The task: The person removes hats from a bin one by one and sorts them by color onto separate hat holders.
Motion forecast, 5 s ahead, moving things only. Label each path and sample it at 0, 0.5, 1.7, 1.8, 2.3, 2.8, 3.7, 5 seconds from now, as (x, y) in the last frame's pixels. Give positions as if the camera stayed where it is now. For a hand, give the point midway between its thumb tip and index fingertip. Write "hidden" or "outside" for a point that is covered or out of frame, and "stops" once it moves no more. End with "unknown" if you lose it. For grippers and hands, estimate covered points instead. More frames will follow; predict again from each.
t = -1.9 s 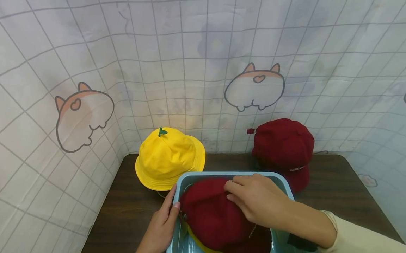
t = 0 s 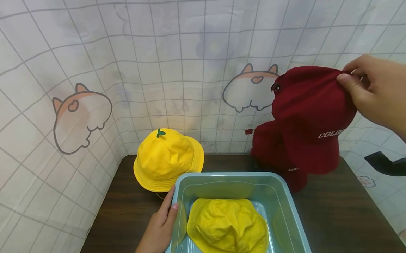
dark red baseball cap: (313, 115) (299, 128) (286, 148) (285, 148) (282, 149) (282, 150) (285, 150) (286, 150)
left hand: (178, 191) (178, 191) (178, 190) (178, 190) (178, 190) (178, 190) (193, 170) (253, 140)
right hand: (336, 76) (311, 98) (293, 124) (294, 125) (292, 131) (292, 133) (323, 132) (301, 175)

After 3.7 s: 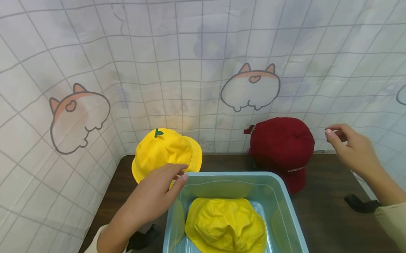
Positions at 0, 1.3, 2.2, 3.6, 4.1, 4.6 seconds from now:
left hand: (190, 170) (251, 140) (244, 146) (177, 184) (179, 188) (181, 195)
right hand: (321, 132) (299, 175) (297, 176) (248, 167) (222, 207) (226, 225)

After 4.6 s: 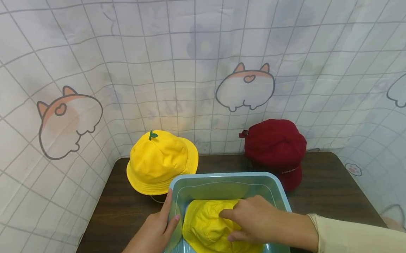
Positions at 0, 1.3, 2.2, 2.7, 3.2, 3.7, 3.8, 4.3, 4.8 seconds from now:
plain yellow bucket hat: (221, 227) (227, 228) (228, 208) (221, 177) (197, 145) (172, 120) (166, 120) (148, 138) (150, 142)
right hand: (223, 227) (230, 219) (240, 182) (236, 150) (212, 111) (178, 86) (172, 87) (153, 106) (154, 114)

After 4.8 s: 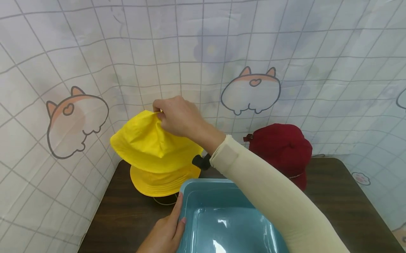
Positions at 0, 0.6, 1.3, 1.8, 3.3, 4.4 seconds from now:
plain yellow bucket hat: (156, 143) (158, 153) (166, 162) stops
left hand: (187, 202) (187, 201) (131, 167) (133, 153) (138, 160) (138, 161)
right hand: (160, 116) (163, 136) (192, 122) (193, 145) unknown

